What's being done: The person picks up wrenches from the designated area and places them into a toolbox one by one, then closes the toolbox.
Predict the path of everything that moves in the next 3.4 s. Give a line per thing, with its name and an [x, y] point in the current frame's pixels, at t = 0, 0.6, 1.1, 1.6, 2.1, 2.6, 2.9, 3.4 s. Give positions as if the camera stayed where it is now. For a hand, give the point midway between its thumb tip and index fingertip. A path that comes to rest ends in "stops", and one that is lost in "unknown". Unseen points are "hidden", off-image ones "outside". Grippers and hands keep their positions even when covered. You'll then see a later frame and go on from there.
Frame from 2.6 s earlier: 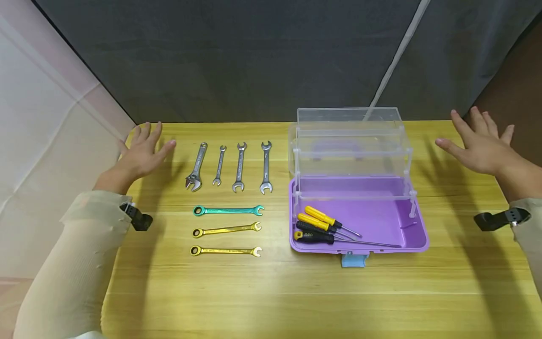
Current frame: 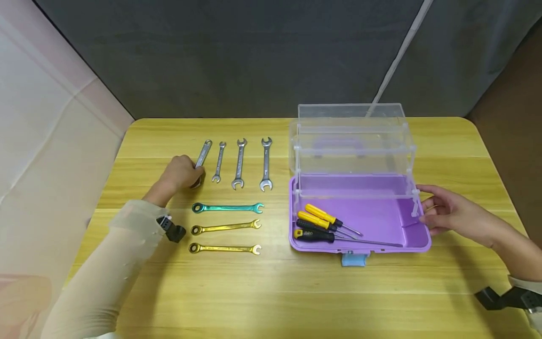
silver adjustable wrench: [201, 161] [198, 159] [198, 159] [196, 153] [194, 143] [197, 136] [202, 132] [218, 120]
left hand: [188, 175] [184, 167] [186, 165] [182, 161] [181, 148] [183, 143] [188, 140] [202, 128]

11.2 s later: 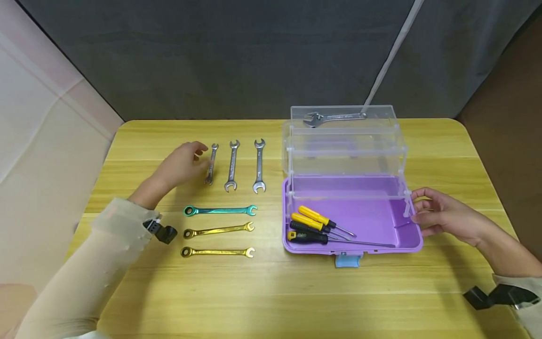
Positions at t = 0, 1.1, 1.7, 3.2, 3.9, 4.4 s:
small silver open-end wrench: [212, 164] [208, 161] [208, 158] [201, 147] [206, 137] [216, 126]
left hand: [199, 156] [193, 172] [190, 172] [180, 148] [186, 139] [196, 128]

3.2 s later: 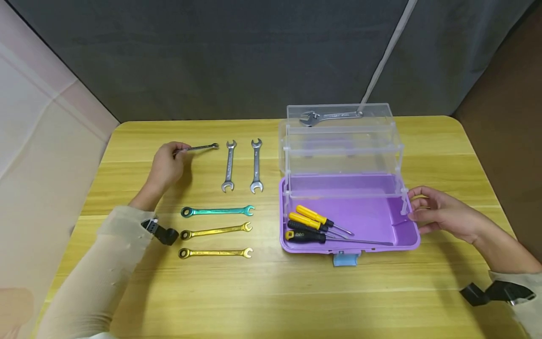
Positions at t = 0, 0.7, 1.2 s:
small silver open-end wrench: [197, 148] [203, 138] [212, 126]
left hand: [176, 149] [182, 139] [192, 129]

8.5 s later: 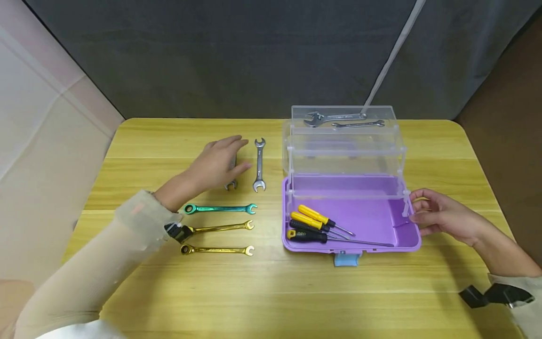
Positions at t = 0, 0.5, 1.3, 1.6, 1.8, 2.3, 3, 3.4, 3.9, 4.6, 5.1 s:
medium silver open-end wrench: [234, 165] [234, 165] [228, 162] [228, 161] [228, 160] [228, 159] [225, 154] [223, 150] [221, 149] [220, 143] [222, 134]
left hand: [238, 154] [224, 169] [212, 179] [212, 178] [213, 180] [210, 178] [210, 161] [208, 154] [205, 153] [202, 147] [204, 139]

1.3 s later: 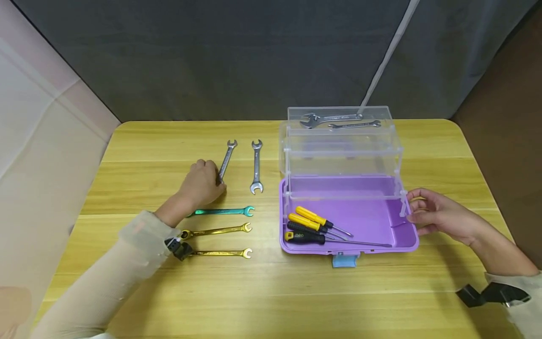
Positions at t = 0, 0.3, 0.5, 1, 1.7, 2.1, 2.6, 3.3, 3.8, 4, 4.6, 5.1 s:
medium silver open-end wrench: [224, 164] [225, 163] [225, 163] [225, 162] [222, 156] [219, 152] [217, 152] [217, 145] [218, 136] [220, 135] [232, 128] hidden
left hand: [209, 182] [209, 181] [210, 183] [207, 180] [206, 163] [205, 156] [202, 156] [198, 150] [200, 141] [201, 139] [210, 132] unknown

